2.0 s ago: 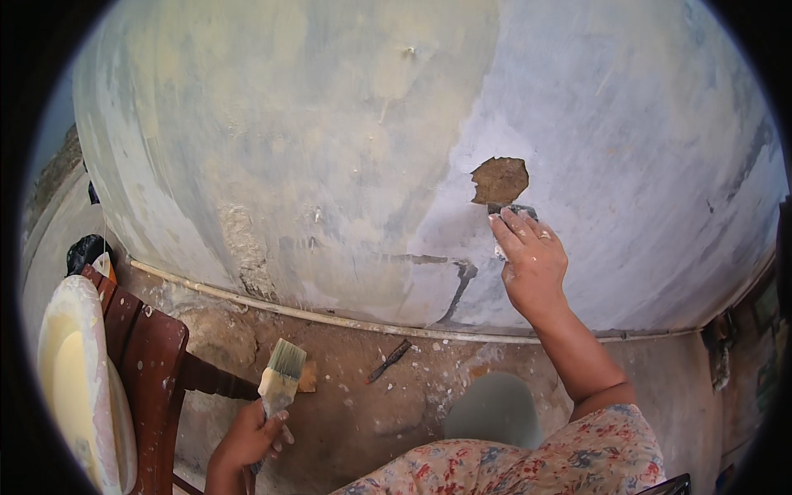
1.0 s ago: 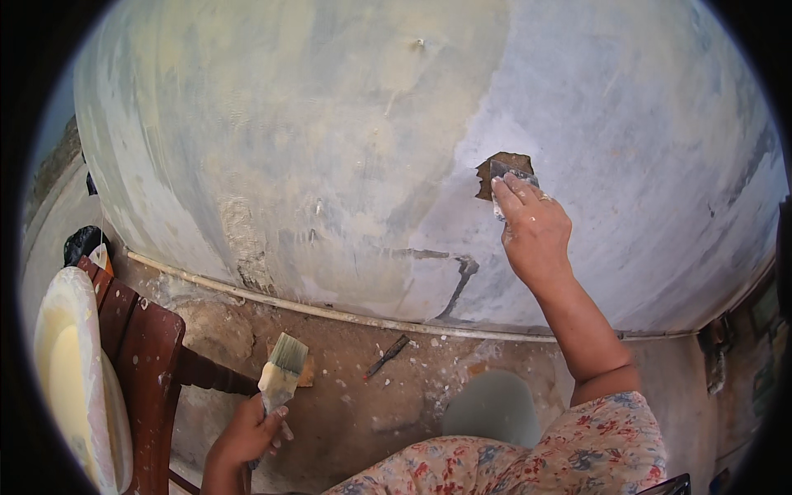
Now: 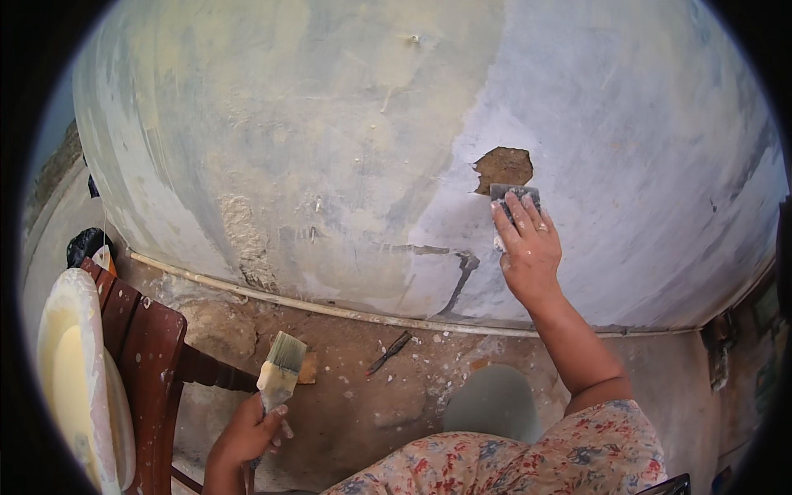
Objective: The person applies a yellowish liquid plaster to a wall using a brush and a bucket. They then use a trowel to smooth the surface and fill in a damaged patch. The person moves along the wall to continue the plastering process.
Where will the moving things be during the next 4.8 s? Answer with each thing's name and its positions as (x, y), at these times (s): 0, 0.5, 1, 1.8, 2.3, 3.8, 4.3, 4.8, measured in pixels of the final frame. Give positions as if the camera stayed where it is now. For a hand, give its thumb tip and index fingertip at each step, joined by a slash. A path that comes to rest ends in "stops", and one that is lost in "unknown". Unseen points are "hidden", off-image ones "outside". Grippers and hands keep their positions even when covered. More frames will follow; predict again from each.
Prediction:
metal putty scraper: (514, 200) (478, 251) (454, 272) (457, 260) (516, 205) (524, 197) (500, 220) (504, 200)
right hand: (515, 243)/(497, 209) (492, 284)/(472, 251) (484, 295)/(458, 265) (475, 280)/(458, 247) (521, 225)/(514, 195) (543, 198)/(532, 180) (508, 245)/(490, 215) (502, 230)/(489, 197)

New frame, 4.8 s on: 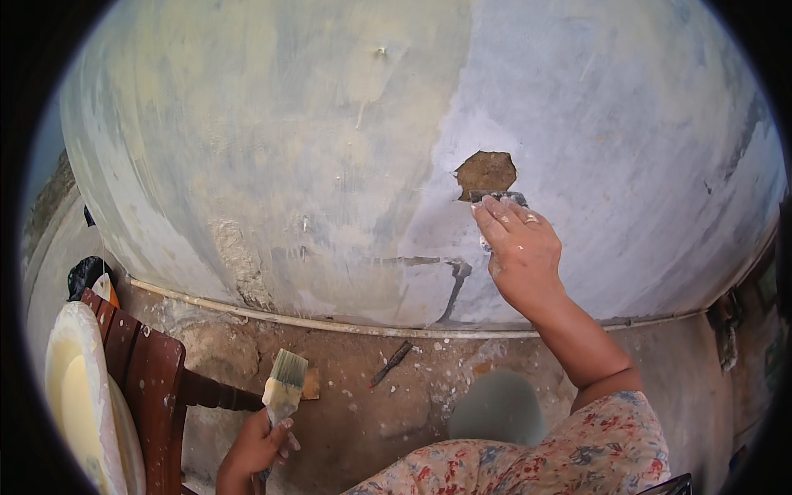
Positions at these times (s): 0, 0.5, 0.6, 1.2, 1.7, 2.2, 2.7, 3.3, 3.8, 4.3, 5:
metal putty scraper: (497, 204) (496, 185) (493, 199) (482, 239) (484, 180) (485, 200) (472, 184) (474, 173) (487, 189) (468, 205) (461, 235)
right hand: (497, 235)/(482, 203) (501, 233)/(484, 198) (494, 244)/(476, 215) (497, 261)/(475, 232) (508, 194)/(480, 172) (509, 201)/(483, 186) (495, 194)/(485, 189) (505, 181)/(486, 171) (507, 199)/(488, 183) (485, 214)/(481, 192) (485, 245)/(471, 228)

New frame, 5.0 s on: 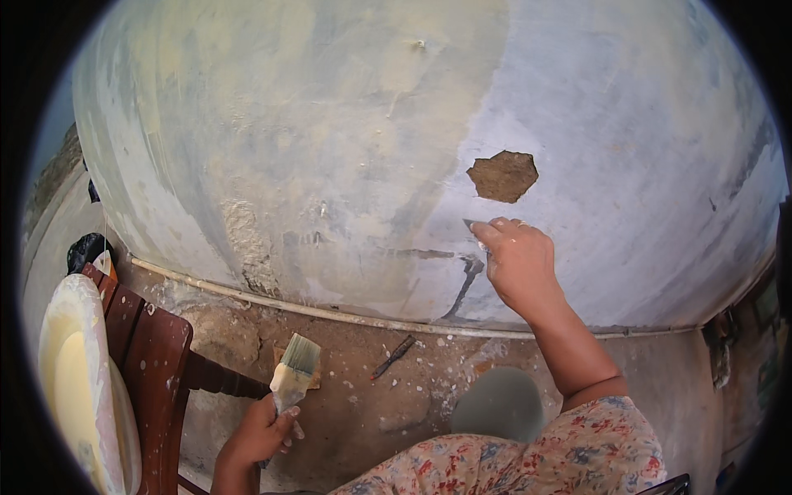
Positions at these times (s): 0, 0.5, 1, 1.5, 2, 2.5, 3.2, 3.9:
wide paintbrush: (290, 384) (287, 385) (292, 384) (290, 384) (286, 384) (289, 384) (271, 400) (353, 459)
metal putty scraper: (475, 230) (499, 184) (524, 171) (499, 226) (575, 173) hidden hidden hidden
left hand: (294, 411)/(295, 408) (293, 413)/(294, 408) (297, 412)/(299, 408) (295, 412)/(296, 408) (292, 411)/(293, 407) (295, 412)/(295, 407) (278, 428)/(271, 429) (355, 480)/(346, 481)
right hand: (498, 241)/(485, 224) (511, 215)/(497, 183) (526, 213)/(511, 174) (505, 250)/(488, 221) (574, 192)/(579, 168) (451, 331)/(435, 320) (339, 387)/(339, 386) (371, 389)/(372, 388)

